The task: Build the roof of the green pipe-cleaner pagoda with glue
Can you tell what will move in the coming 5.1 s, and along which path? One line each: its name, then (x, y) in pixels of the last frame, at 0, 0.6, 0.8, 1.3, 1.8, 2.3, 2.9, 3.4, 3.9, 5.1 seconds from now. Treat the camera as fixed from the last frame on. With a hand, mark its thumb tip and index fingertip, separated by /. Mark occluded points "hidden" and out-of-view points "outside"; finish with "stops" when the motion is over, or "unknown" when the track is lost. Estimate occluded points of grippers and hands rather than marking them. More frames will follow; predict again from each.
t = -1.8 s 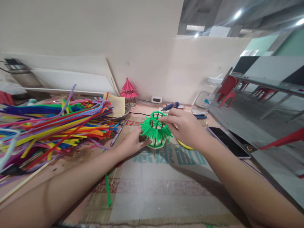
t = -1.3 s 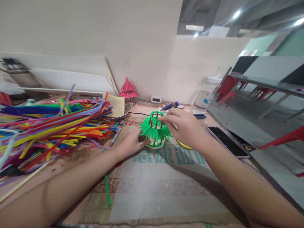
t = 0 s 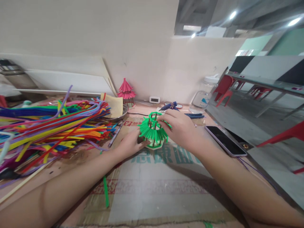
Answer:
left hand: (150, 141)/(149, 132) (148, 140)/(150, 131) (148, 140)/(149, 131) (147, 140)/(148, 132) (147, 140)/(146, 135) (148, 140)/(148, 134) (130, 127)/(129, 130) (161, 124)/(161, 105) (164, 110)/(162, 115) (144, 96)/(148, 96)
right hand: (160, 121)/(157, 123) (167, 113)/(167, 113) (175, 109)/(166, 106) (173, 116)/(171, 116) (170, 121)/(168, 121) (171, 117)/(170, 119) (172, 112)/(166, 109) (172, 114)/(165, 109) (173, 111)/(171, 115) (175, 102)/(174, 106)

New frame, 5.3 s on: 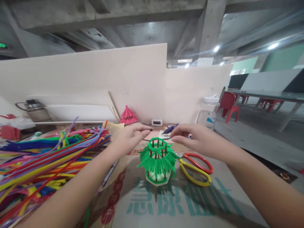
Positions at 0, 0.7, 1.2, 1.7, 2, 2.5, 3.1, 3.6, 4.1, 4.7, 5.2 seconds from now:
left hand: (151, 131)/(152, 132) (155, 136)/(154, 140) (135, 111)/(134, 122) (150, 132)/(152, 130) (158, 136)/(157, 128) (168, 153)/(164, 132) (157, 150)/(157, 140) (155, 161)/(159, 138) (156, 158)/(161, 136) (157, 155)/(162, 134) (154, 149)/(158, 141)
right hand: (172, 137)/(171, 140) (164, 153)/(167, 159) (168, 137)/(167, 139) (165, 148)/(161, 144) (164, 141)/(160, 137) (163, 154)/(157, 156) (174, 131)/(179, 143) (167, 147)/(162, 144) (168, 150)/(163, 148) (162, 155)/(158, 157) (170, 140)/(165, 141)

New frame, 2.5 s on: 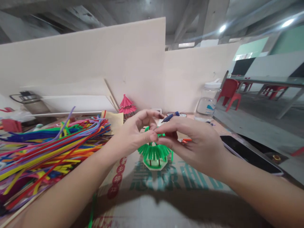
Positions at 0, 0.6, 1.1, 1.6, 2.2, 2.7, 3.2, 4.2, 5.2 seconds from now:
green pipe-cleaner pagoda: (155, 149) (155, 149) (155, 149) (155, 148) (155, 146) (156, 144) (156, 142) (161, 144) (161, 145)
left hand: (165, 136)/(161, 117) (154, 135)/(155, 125) (153, 145)/(157, 124) (154, 143)/(159, 123) (154, 140)/(160, 120) (152, 135)/(156, 127) (157, 137)/(159, 128) (156, 136)/(155, 117) (157, 138)/(159, 119)
right hand: (159, 137)/(154, 139) (172, 116)/(176, 127) (165, 132)/(160, 130) (165, 135)/(161, 134) (160, 140)/(156, 142) (167, 125)/(162, 127) (174, 117)/(170, 120) (167, 114)/(167, 122) (180, 111)/(182, 118)

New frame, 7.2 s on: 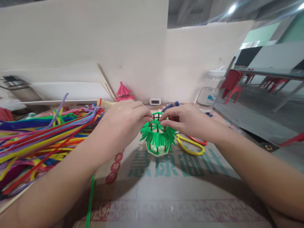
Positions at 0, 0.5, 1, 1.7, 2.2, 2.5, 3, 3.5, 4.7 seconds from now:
left hand: (149, 115)/(148, 119) (144, 118)/(138, 123) (154, 126)/(152, 130) (139, 106)/(136, 106) (141, 111)/(145, 113) (151, 125)/(146, 129) (154, 125)/(151, 130) (137, 99)/(138, 107) (165, 125)/(150, 112)
right hand: (161, 123)/(161, 126) (166, 121)/(165, 124) (167, 119)/(166, 123) (168, 110)/(165, 112) (168, 111)/(165, 113) (165, 115)/(163, 116) (165, 116)/(164, 118) (166, 115)/(164, 116) (163, 124)/(154, 128)

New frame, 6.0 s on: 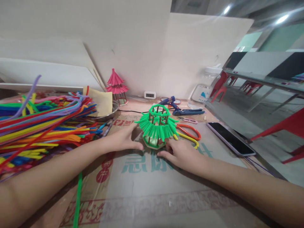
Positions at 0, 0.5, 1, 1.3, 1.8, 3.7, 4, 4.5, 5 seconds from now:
green pipe-cleaner pagoda: (157, 127) (154, 124) (150, 121) (150, 121) (148, 119) (150, 119) (142, 115) stops
left hand: (145, 150)/(147, 127) (153, 140)/(152, 133) (151, 136)/(149, 129) (149, 135)/(148, 128) (148, 133)/(148, 119) (145, 133)/(146, 121) (145, 128)/(144, 126) stops
right hand: (158, 153)/(162, 148) (161, 160)/(162, 161) (170, 141)/(176, 144) (159, 155)/(156, 148) (158, 133)/(155, 126) (156, 152)/(159, 158) (172, 144)/(166, 151) (173, 185)/(156, 174) (179, 168)/(180, 186)

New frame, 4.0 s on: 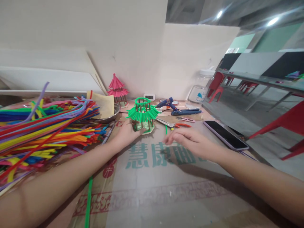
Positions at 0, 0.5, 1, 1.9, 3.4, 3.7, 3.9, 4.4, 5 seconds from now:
green pipe-cleaner pagoda: (143, 115) (144, 115) (144, 116) (145, 116) (152, 122) (152, 121) stops
left hand: (146, 128)/(144, 125) (146, 127)/(144, 125) (147, 127)/(143, 126) (149, 128)/(144, 126) (149, 137)/(148, 128) unknown
right hand: (171, 139)/(166, 146) (172, 175)/(157, 167) (177, 159)/(179, 176) (200, 212)/(169, 213) (165, 106)/(165, 108) (170, 120)/(172, 124) (172, 122)/(175, 128) (161, 134)/(156, 139) (168, 135)/(167, 139)

